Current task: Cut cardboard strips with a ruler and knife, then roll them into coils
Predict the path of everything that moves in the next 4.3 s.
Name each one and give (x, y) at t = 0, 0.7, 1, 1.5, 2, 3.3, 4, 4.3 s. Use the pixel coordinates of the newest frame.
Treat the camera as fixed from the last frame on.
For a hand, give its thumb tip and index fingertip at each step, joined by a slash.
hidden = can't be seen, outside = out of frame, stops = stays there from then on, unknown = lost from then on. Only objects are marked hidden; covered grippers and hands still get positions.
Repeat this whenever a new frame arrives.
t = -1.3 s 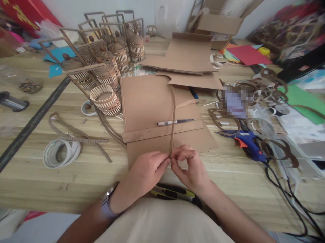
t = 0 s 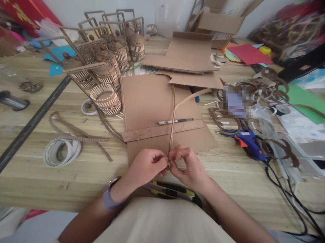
thin curled cardboard layer: (189, 98) (186, 95) (189, 98) (180, 89) (186, 92) (188, 114) (184, 98) (187, 103)
left hand: (166, 161)/(168, 169) (165, 164)/(168, 169) (164, 163)/(165, 169) (162, 157)/(161, 166) (164, 157)/(170, 162) (167, 155)/(177, 153) (169, 153)/(176, 144) (168, 154)/(176, 145)
right hand: (173, 161)/(177, 162) (170, 163)/(173, 164) (171, 161)/(176, 162) (171, 159)/(171, 161) (175, 158)/(182, 159) (177, 157)/(180, 162) (170, 156)/(164, 154) (169, 157)/(164, 157)

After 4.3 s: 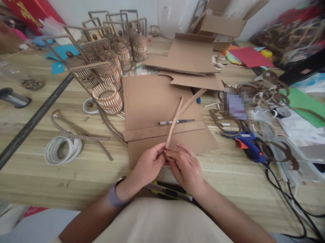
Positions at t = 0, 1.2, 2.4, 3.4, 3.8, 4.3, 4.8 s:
thin curled cardboard layer: (189, 103) (194, 111) (189, 116) (186, 118) (185, 122) (186, 125) (187, 126)
right hand: (170, 157)/(165, 157) (179, 147)/(177, 151) (165, 158)/(166, 156) (165, 158)/(163, 153) (168, 155)/(163, 153) (171, 154)/(167, 153) (168, 156)/(163, 153)

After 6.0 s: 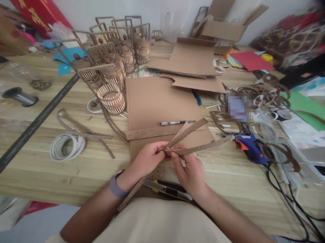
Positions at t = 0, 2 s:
narrow cardboard strip: (166, 148) (158, 161)
thin curled cardboard layer: (188, 131) (222, 118)
left hand: (169, 153)/(179, 145) (170, 152)/(172, 145)
right hand: (174, 153)/(169, 152) (224, 133)/(222, 129)

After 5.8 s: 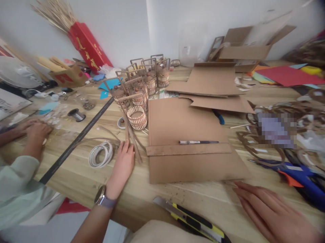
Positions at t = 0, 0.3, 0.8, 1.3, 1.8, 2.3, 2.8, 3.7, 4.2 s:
narrow cardboard strip: (127, 137) (129, 134) (134, 144) stops
wide flat cardboard strip: (188, 148) (188, 148) (190, 149) (185, 147) (188, 158) (192, 167) stops
left hand: (131, 151)/(134, 145) (135, 148)/(137, 142) (158, 180)/(163, 156) (152, 173)/(159, 152) (155, 168)/(159, 164) (154, 169)/(158, 166) (153, 169)/(160, 167) stops

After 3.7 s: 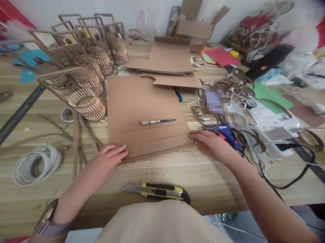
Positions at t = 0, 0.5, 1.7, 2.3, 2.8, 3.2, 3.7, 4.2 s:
left hand: (118, 158)/(128, 154) (118, 157)/(128, 153) (118, 157)/(129, 153) (114, 156)/(130, 153) (117, 152)/(134, 148) (130, 143)/(154, 144) (137, 146)/(164, 149) (136, 148)/(166, 150)

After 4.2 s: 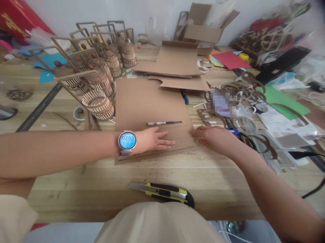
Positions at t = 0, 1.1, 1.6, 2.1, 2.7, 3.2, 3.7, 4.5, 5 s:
black and clear pen: (165, 123) (200, 161) (193, 147) (192, 146) (193, 146) (193, 146) (240, 137) (195, 154) (193, 153)
left hand: (141, 148)/(170, 151) (139, 151)/(171, 155) (145, 153)/(169, 152) (152, 150)/(169, 150) (152, 151)/(169, 150) unknown

